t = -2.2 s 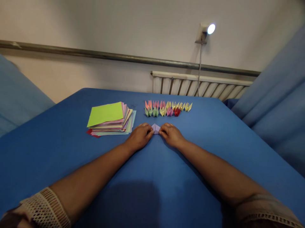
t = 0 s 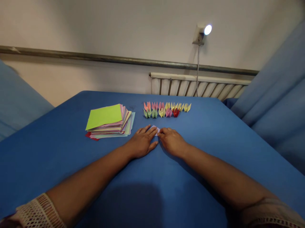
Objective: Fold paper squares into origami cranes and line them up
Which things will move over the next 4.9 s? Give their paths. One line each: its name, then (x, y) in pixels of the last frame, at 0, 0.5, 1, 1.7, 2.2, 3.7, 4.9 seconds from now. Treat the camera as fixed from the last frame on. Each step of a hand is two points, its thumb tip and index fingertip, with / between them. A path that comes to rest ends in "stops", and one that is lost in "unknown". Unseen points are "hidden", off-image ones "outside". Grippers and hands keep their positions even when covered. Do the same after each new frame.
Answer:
left hand: (157, 143)/(159, 131) (158, 149)/(159, 135) (156, 144)/(157, 132) (153, 138)/(156, 135) (152, 138)/(154, 138) (153, 130)/(155, 129) (154, 131)/(153, 124)
right hand: (161, 138)/(158, 136) (161, 138)/(157, 136) (161, 138)/(158, 137) (163, 135)/(160, 132) (166, 131)/(164, 128) (162, 127)/(159, 135) (161, 133)/(159, 133)

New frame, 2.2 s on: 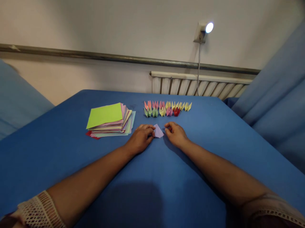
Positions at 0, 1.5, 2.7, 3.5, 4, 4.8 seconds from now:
left hand: (152, 137)/(155, 137) (153, 129)/(155, 128) (155, 130)/(153, 123) (159, 134)/(158, 126) (155, 133)/(153, 134) (153, 131)/(151, 130)
right hand: (166, 130)/(164, 127) (163, 126)/(159, 134) (161, 132)/(160, 132) (160, 129)/(161, 130) (161, 131)/(162, 133) (162, 133)/(156, 127)

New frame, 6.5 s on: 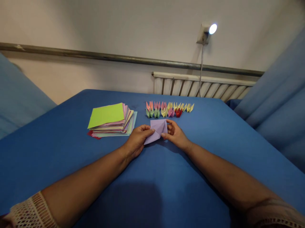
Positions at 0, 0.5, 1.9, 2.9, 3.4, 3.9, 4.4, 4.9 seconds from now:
lilac origami paper: (157, 130) (160, 134) (158, 142) (155, 141) (155, 139) (158, 138) (161, 131) (160, 133)
left hand: (157, 130)/(152, 131) (164, 137)/(162, 130) (164, 139)/(161, 138) (159, 140)/(158, 134) (159, 138)/(157, 130) (162, 138)/(159, 128) (158, 132)/(155, 123) (156, 134)/(155, 126)
right hand: (161, 135)/(164, 121) (161, 132)/(162, 131) (160, 135)/(162, 133) (170, 121)/(166, 132) (165, 131)/(168, 135) (160, 133)/(163, 135) (165, 126)/(168, 129) (165, 128)/(168, 130)

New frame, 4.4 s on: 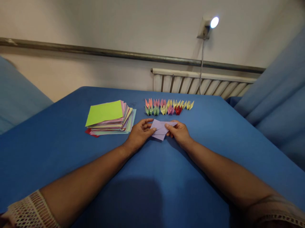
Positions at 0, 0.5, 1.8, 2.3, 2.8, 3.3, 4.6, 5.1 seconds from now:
lilac origami paper: (161, 129) (159, 131) (160, 134) (156, 136) (157, 134) (157, 133) (158, 128) (155, 135)
left hand: (157, 129)/(154, 121) (155, 132)/(154, 124) (157, 149)/(159, 134) (155, 142)/(159, 135) (156, 141)/(154, 142) (155, 132)/(157, 132) (162, 138)/(160, 134) (156, 133)/(154, 129)
right hand: (165, 124)/(167, 127) (165, 126)/(167, 128) (171, 134)/(168, 126) (161, 143)/(156, 131) (161, 143)/(156, 132) (162, 134)/(160, 135) (162, 129)/(165, 132) (157, 137)/(160, 133)

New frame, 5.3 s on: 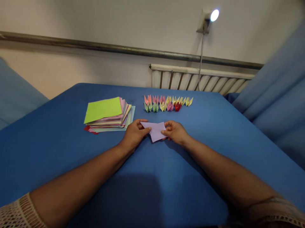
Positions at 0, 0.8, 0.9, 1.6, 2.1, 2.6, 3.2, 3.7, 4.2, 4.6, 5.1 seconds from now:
lilac origami paper: (156, 130) (161, 133) (161, 133) (160, 132) (161, 132) (162, 133) (160, 137) stops
left hand: (153, 128)/(148, 121) (157, 142)/(159, 140) (157, 143)/(159, 140) (157, 135)/(154, 137) (155, 141)/(161, 140) (158, 138)/(159, 138) (156, 138)/(160, 136) (161, 149)/(160, 142) (156, 144)/(155, 145) (156, 145)/(159, 144) (155, 143)/(157, 143)
right hand: (159, 133)/(163, 127) (167, 141)/(166, 138) (167, 139)/(167, 139) (168, 136)/(169, 138) (172, 143)/(164, 139) (167, 135)/(164, 132) (170, 138)/(163, 137) (167, 140)/(163, 139) (163, 138)/(163, 137) (161, 138)/(163, 136) (162, 138)/(157, 132)

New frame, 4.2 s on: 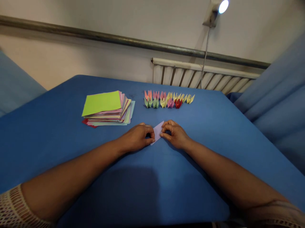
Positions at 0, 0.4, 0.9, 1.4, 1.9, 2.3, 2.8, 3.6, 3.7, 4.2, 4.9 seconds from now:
left hand: (154, 141)/(153, 141) (155, 141)/(157, 140) (154, 139)/(155, 140) (154, 135)/(156, 133) (154, 137)/(156, 136) (154, 139)/(159, 136) (152, 135)/(156, 133) (154, 139)/(157, 138) stops
right hand: (161, 135)/(162, 134) (159, 135)/(162, 133) (161, 135)/(156, 128) (161, 140)/(160, 140) (164, 137)/(158, 137) (162, 140)/(156, 132) (161, 140)/(155, 134) (161, 139)/(157, 136) (161, 139)/(158, 137) (159, 141)/(159, 136) (159, 142)/(159, 136)

